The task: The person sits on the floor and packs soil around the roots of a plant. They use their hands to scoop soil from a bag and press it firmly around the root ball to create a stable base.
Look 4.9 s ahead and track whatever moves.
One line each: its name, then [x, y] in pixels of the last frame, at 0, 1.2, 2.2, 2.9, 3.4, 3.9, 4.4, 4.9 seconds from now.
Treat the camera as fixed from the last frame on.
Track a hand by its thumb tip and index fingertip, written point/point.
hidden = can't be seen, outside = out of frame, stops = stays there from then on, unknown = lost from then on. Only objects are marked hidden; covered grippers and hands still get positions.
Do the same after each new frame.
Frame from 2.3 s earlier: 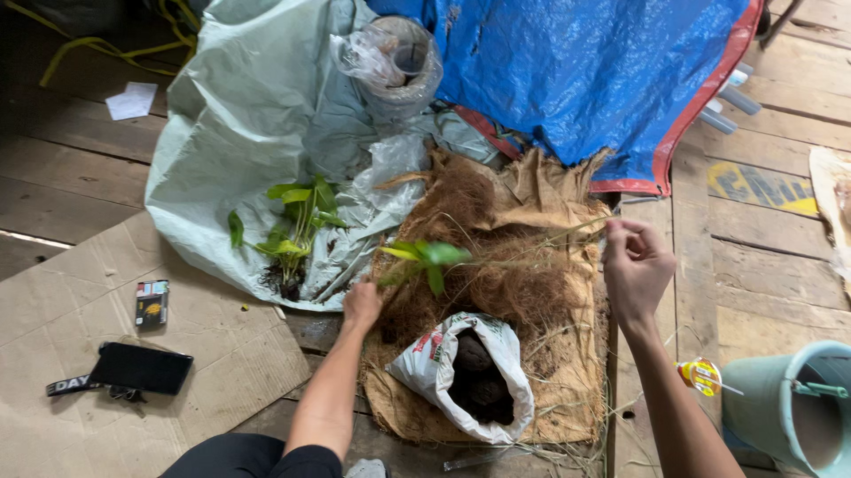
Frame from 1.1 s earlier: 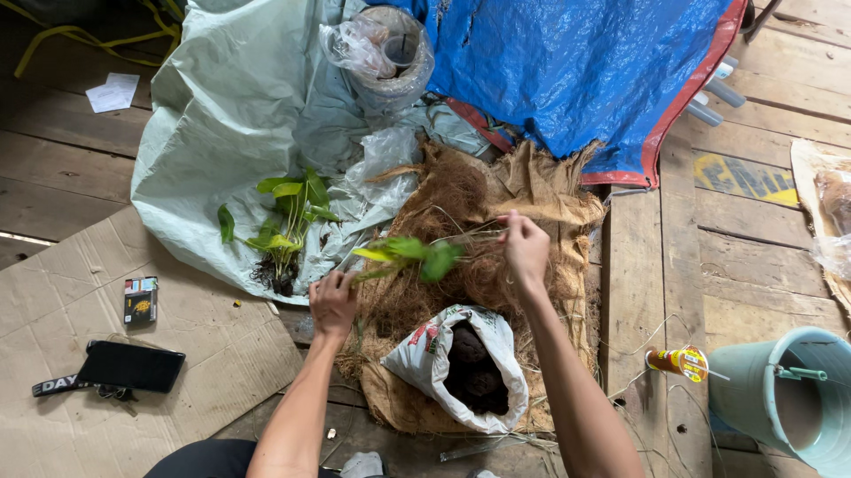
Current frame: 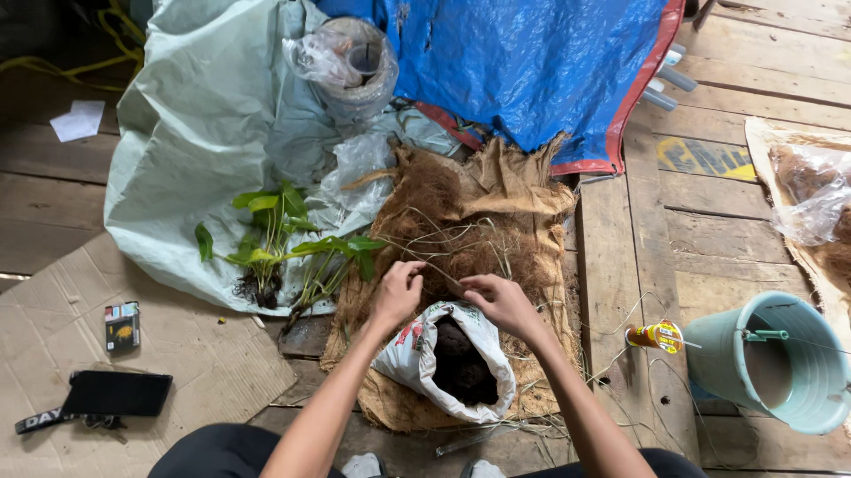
leafy green plant with long stems: [326, 266] [326, 266] [299, 264] [294, 265] [295, 268] [304, 269] [303, 274] [309, 282]
left hand: [418, 277]/[421, 264] [377, 298]/[377, 285] [333, 282]/[333, 275] [333, 277]/[330, 275] [331, 269]/[331, 278] [349, 278]/[339, 276] [351, 289]/[316, 249] [331, 283]/[312, 257]
right hand: [464, 296]/[460, 284] [438, 311]/[430, 302] [361, 249]/[359, 244] [353, 247]/[352, 247] [341, 282]/[342, 283] [357, 246]/[357, 248] [384, 277]/[384, 279] [431, 263]/[436, 251]

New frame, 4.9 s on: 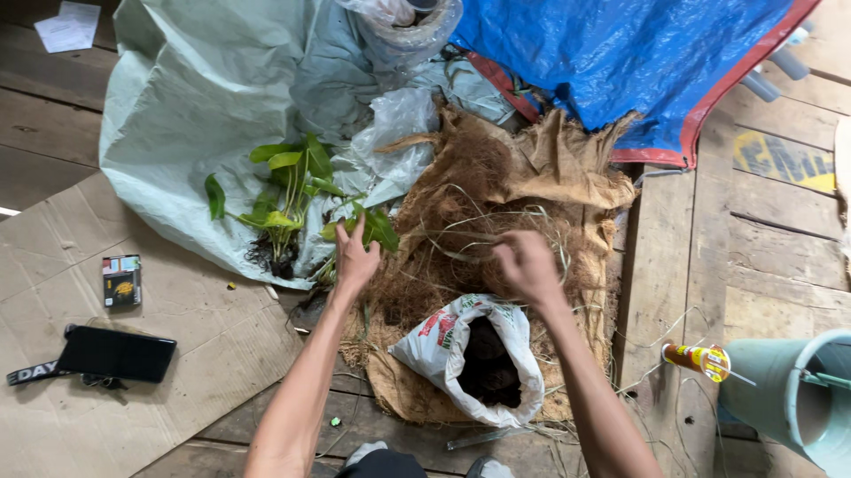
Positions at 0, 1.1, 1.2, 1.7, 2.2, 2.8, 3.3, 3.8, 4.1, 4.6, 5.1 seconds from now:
leafy green plant with long stems: [352, 239] [363, 237] [363, 237] [363, 237] [363, 237] [363, 237] [358, 242] [392, 221] [507, 205] [580, 297] [586, 296]
bunch of thin dry plant strands: [503, 232] [695, 258] [688, 280] [656, 362] [583, 349] [597, 336] stops
left hand: [375, 244]/[357, 211] [592, 304]/[587, 311] [622, 294]/[610, 310] [700, 351]/[709, 328] [507, 287]/[514, 281] [346, 275]/[340, 258] [341, 288]/[333, 281] [412, 293]/[410, 285] [507, 316]/[503, 291] [568, 378]/[565, 352] [545, 360]/[541, 348]
right hand: [496, 248]/[503, 235] outside outside/[818, 279] [689, 354]/[674, 353] [616, 387]/[638, 377] [449, 297]/[445, 292] [383, 306]/[382, 301] [423, 281]/[409, 278] [504, 318]/[499, 292] [569, 389]/[565, 370] [557, 388]/[553, 370]

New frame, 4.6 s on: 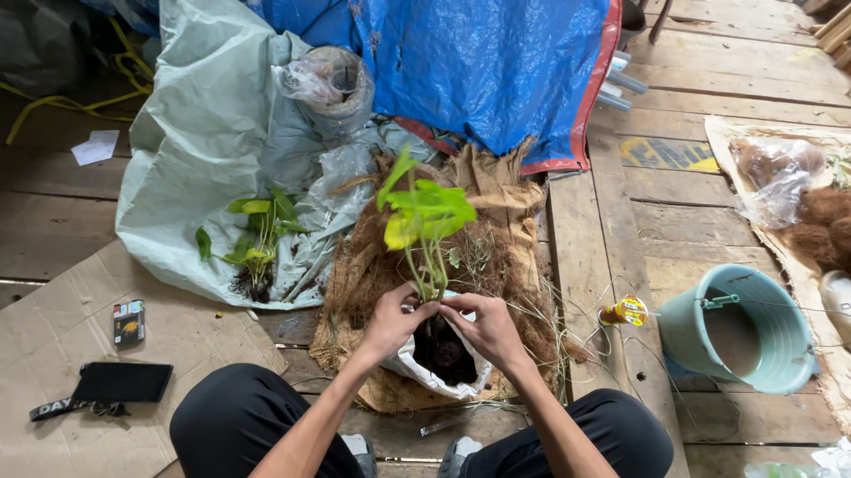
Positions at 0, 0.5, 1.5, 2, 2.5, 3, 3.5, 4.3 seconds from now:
leafy green plant with long stems: [425, 236] [433, 237] [369, 233] [397, 260] [370, 279] [370, 289] stops
white soil bag: [443, 353] [443, 353] [443, 353] [436, 341] [431, 344] [432, 343] [422, 369] [417, 374]
left hand: [440, 302]/[439, 288] [433, 303]/[432, 299] [406, 291]/[406, 286] [412, 311]/[412, 309] [376, 321]/[367, 311] [410, 330]/[407, 332] [377, 330]/[386, 339] [374, 338]/[374, 337]
right hand: [444, 311]/[441, 300] [438, 314]/[437, 306] [429, 348]/[433, 343] [468, 343]/[484, 331] [463, 347]/[476, 330] [455, 332]/[461, 334] [467, 327]/[458, 340] [461, 331]/[457, 342]

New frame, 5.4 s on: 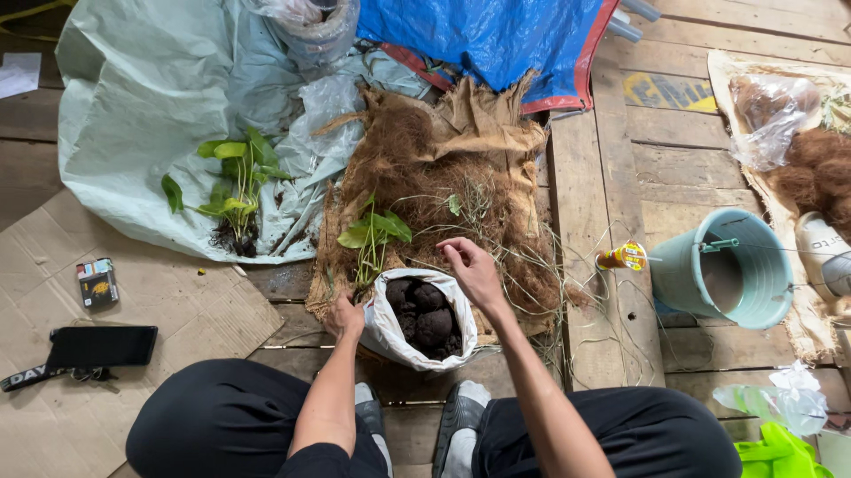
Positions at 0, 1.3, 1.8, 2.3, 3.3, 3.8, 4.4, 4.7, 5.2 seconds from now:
leafy green plant with long stems: [371, 242] [348, 189] [370, 179] [350, 182] [338, 185] [343, 195] [348, 190] [352, 193] [375, 197]
left hand: [363, 303]/[352, 295] [387, 275]/[397, 263] [399, 274]/[407, 254] [390, 256]/[397, 251] [393, 250]/[387, 252] [396, 250]/[393, 255] [396, 247]/[390, 247] [398, 249]/[392, 242] [409, 257]/[404, 256]
right hand: [448, 249]/[441, 248] [419, 279]/[410, 255] [416, 278]/[408, 266] [406, 282]/[399, 269] [437, 349]/[433, 311] [436, 357]/[437, 318] [441, 346]/[426, 320] [437, 329]/[442, 314] [431, 352]/[441, 322]

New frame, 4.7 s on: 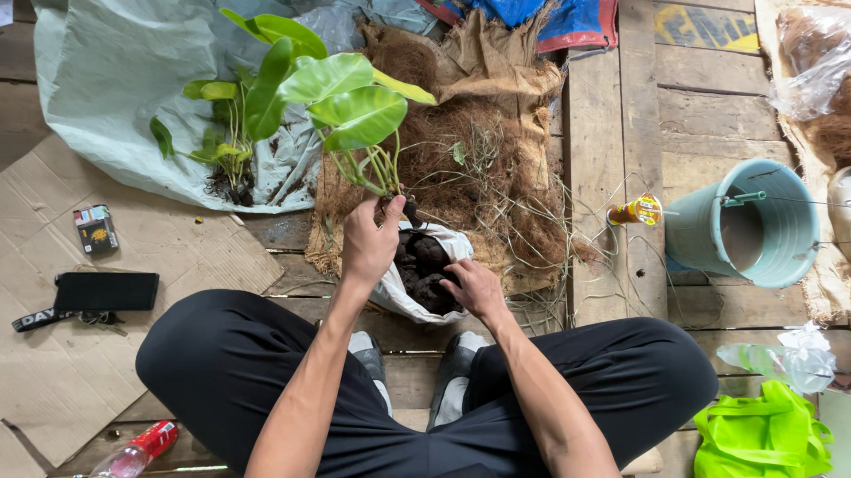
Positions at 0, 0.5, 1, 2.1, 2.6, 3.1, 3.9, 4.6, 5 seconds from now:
leafy green plant with long stems: [346, 122] [371, 130] [373, 129] [374, 133] [420, 150] [442, 165] [449, 161] [452, 168] [446, 162]
dark clump of soil: hidden hidden [433, 287] [435, 278] [438, 254] [449, 263] stops
left hand: [400, 195]/[395, 189] [412, 205]/[407, 205] [412, 204]/[406, 202] [416, 208]/[411, 212] [435, 234]/[430, 236] [452, 251]/[456, 242] [448, 251]/[448, 242] [452, 260]/[458, 244] [437, 251]/[450, 236]
right hand: [441, 284]/[446, 268] [433, 306]/[445, 277] [431, 299]/[439, 277] [442, 288]/[440, 269] [449, 259]/[444, 247] [471, 236]/[446, 245] [451, 279]/[443, 254] [454, 281]/[447, 270] [463, 278]/[450, 262]

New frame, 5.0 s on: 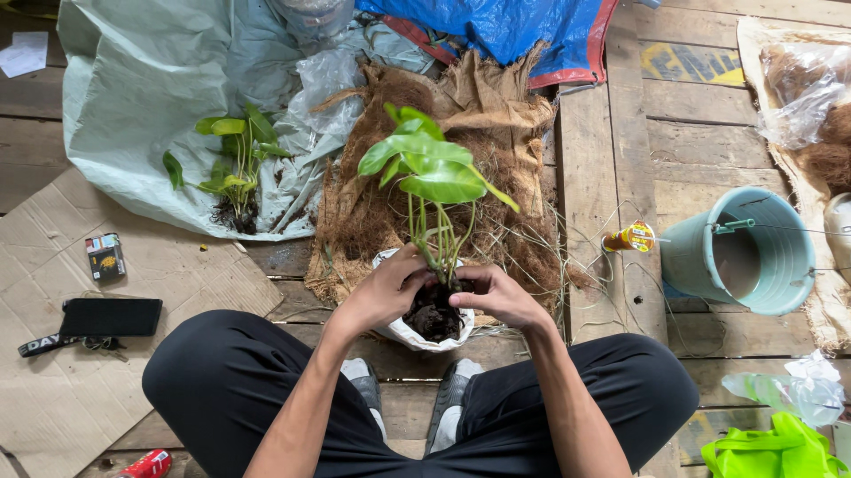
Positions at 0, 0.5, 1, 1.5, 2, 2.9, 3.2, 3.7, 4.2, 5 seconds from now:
leafy green plant with long stems: [433, 193] [470, 177] [445, 185] [443, 184] [431, 187] [426, 181] [432, 177] [456, 173] [460, 173] [444, 179]
dark clump of soil: [437, 289] [451, 275] [438, 283] [435, 282] [432, 285] [425, 281] [426, 282] [424, 278] [434, 277] [437, 284]
left hand: [426, 278]/[438, 263] [436, 256]/[445, 252] [415, 244]/[456, 249] [413, 238]/[459, 242] [402, 241]/[452, 255] [401, 245]/[448, 253] [405, 245]/[446, 257] [401, 257]/[439, 256] [420, 254]/[449, 248] [420, 263]/[450, 266]
right hand: [451, 304]/[441, 288] [459, 276]/[451, 257] [439, 301]/[437, 271] [432, 299]/[438, 273] [430, 299]/[435, 266] [432, 288]/[431, 259] [435, 290]/[430, 264] [435, 284]/[429, 254] [444, 274]/[438, 248] [435, 294]/[435, 260]

